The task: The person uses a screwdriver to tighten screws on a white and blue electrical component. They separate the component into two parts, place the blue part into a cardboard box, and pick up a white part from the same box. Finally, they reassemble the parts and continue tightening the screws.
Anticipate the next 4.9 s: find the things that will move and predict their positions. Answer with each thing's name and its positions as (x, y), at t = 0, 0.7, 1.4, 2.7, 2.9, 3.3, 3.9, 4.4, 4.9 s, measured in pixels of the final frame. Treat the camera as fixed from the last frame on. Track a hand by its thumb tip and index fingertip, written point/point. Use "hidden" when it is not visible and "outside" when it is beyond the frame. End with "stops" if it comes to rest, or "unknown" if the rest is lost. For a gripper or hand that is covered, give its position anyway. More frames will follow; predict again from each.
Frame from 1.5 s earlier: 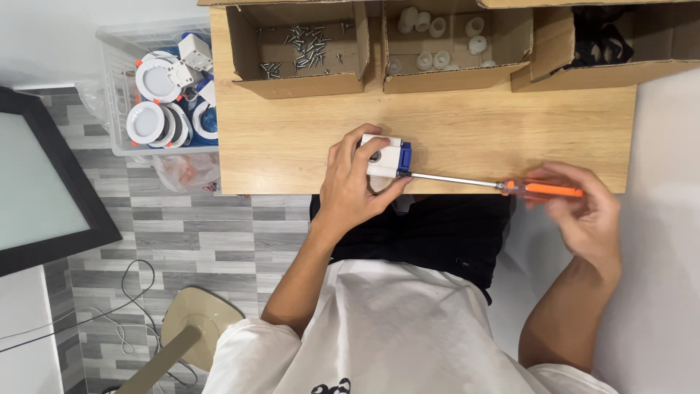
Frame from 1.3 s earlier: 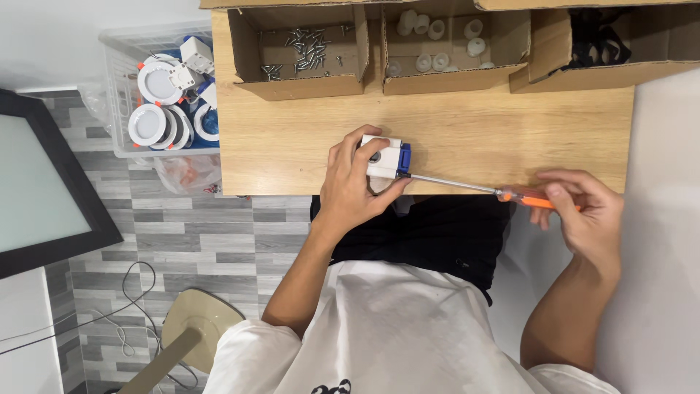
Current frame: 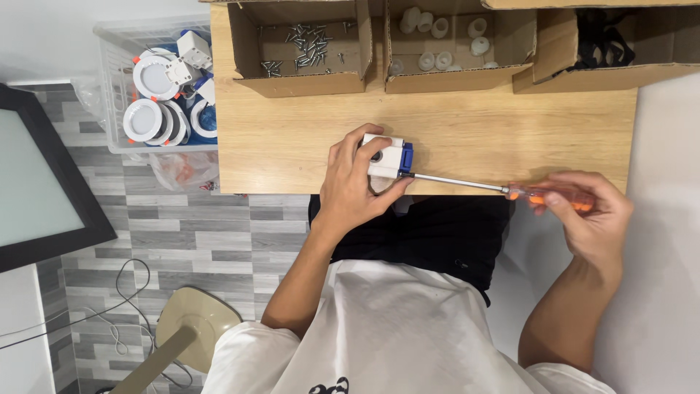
orange-handled screwdriver: (510, 190) (510, 194) (510, 196) (506, 196) (509, 194) (506, 196) (520, 202) (535, 197) (546, 183)
left hand: (411, 179)/(388, 142) (397, 183)/(386, 144) (397, 182)/(386, 143) (397, 182)/(385, 143) (396, 182)/(386, 143) (397, 181)/(385, 142) (409, 194)/(409, 179) (360, 105)/(371, 112) (399, 156)/(387, 129)
right hand: (545, 193)/(553, 179) (544, 204)/(559, 187) (547, 204)/(557, 195) (545, 197)/(545, 192) (540, 212)/(555, 202) (545, 202)/(545, 195) (551, 225)/(574, 229) (569, 224)/(594, 225) (597, 199)/(600, 187)

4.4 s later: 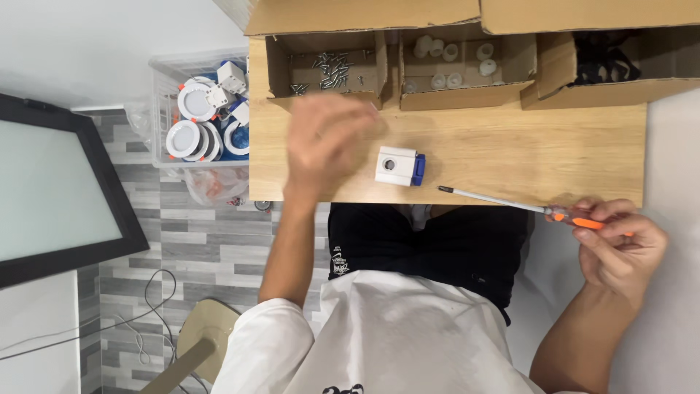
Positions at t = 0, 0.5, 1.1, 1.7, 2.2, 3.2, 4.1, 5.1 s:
orange-handled screwdriver: (544, 210) (553, 196) (538, 205) (519, 203) (516, 205) (508, 212) stops
left hand: (370, 120)/(379, 126) (406, 166)/(395, 142) (415, 190)/(403, 172) (423, 197)/(415, 168) stops
right hand: (579, 237)/(604, 237) (605, 211)/(608, 200) (593, 218)/(600, 210) (569, 213)/(574, 206) (584, 210)/(566, 202) (558, 209)/(540, 214) (551, 224)/(559, 211) (554, 210)/(550, 207)

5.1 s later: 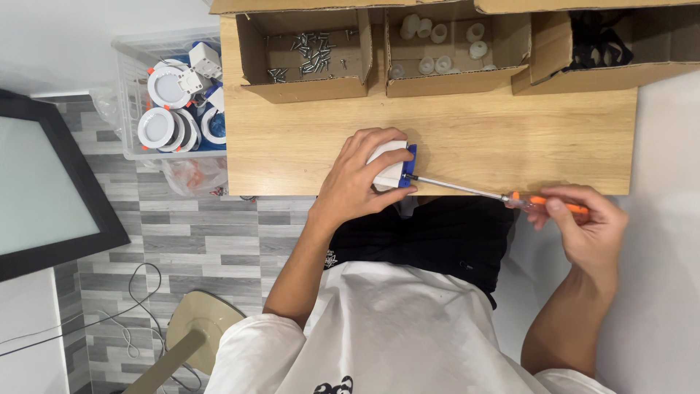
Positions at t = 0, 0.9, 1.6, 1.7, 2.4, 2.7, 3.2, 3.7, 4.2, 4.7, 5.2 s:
orange-handled screwdriver: (505, 199) (508, 198) (507, 194) (509, 195) (516, 192) (521, 191) (541, 193) (553, 180) (540, 190) (522, 201) (514, 199)
left hand: (416, 185)/(409, 157) (400, 178)/(408, 160) (402, 180)/(408, 163) (402, 182)/(408, 163) (404, 182)/(409, 167) (405, 182)/(409, 170) (416, 178)/(410, 172) (354, 111)/(337, 112) (423, 181)/(411, 136) (417, 182)/(412, 167) (417, 185)/(414, 169)
right hand: (550, 197)/(546, 194) (531, 218)/(552, 194) (567, 185)/(545, 186) (557, 188)/(548, 189) (551, 211)/(556, 200) (571, 192)/(556, 187) (578, 211)/(592, 204) (591, 207)/(600, 203) (602, 212)/(602, 202) (586, 220)/(584, 210) (572, 214)/(572, 206)

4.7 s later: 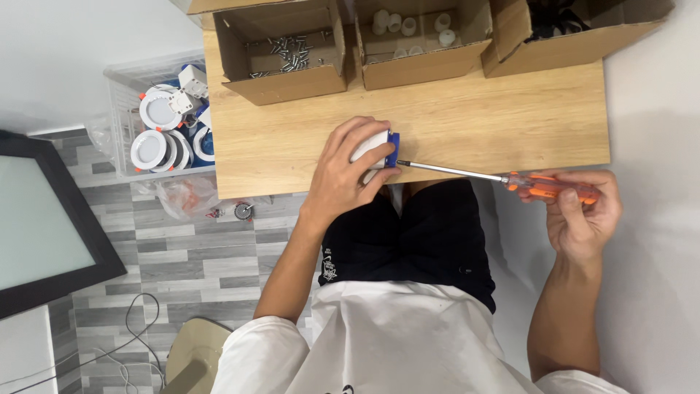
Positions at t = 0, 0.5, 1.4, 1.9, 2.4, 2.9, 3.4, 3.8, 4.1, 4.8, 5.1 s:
orange-handled screwdriver: (505, 180) (496, 178) stops
right hand: (567, 190)/(565, 180) (553, 184)/(552, 178) (537, 175)/(527, 179) (537, 177)/(522, 168) (527, 196)/(545, 173) (529, 198)/(541, 178) (531, 191)/(538, 176) (536, 176)/(525, 173) (528, 199)/(544, 181) (521, 198)/(540, 174) (536, 179)/(532, 175)

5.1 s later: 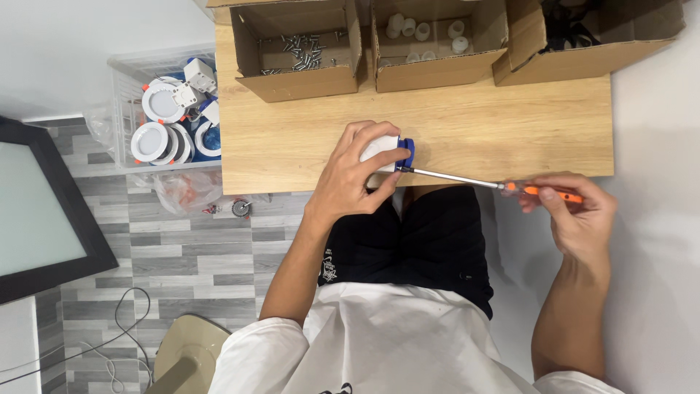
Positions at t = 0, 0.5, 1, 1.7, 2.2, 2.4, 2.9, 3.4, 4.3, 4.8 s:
orange-handled screwdriver: (501, 187) (499, 187) (507, 184) (517, 183) (548, 170) (544, 170) (529, 178) (511, 196) (499, 197) (497, 194)
white and blue electrical component: (388, 154) (388, 154) (387, 154) (387, 146) (383, 150) (383, 150) (387, 161) (385, 168) stops
left hand: (400, 169)/(407, 155) (397, 169)/(404, 156) (398, 166)/(401, 157) (399, 162)/(403, 168) (339, 60)/(342, 50) (348, 63)/(335, 56) (408, 178)/(396, 140) (409, 188)/(399, 174) (404, 186)/(408, 175) (405, 185)/(408, 174)
right hand: (542, 188)/(538, 184) (546, 182)/(531, 182) (540, 205)/(552, 196) (554, 206)/(567, 207) (588, 201)/(611, 195) (584, 205)/(602, 195) (591, 196)/(586, 190) (573, 202)/(564, 198) (550, 188)/(539, 213) (532, 213)/(543, 208)

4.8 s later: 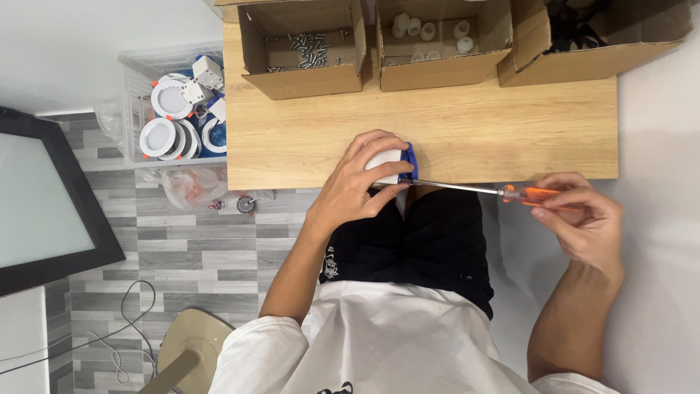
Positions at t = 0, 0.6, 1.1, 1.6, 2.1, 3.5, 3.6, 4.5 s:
right hand: (535, 212)/(546, 207) (533, 213)/(548, 200) (538, 205)/(543, 194) (548, 189)/(539, 188) (546, 186)/(534, 188) (538, 203)/(550, 192) (533, 208)/(550, 191) (547, 202)/(552, 198)

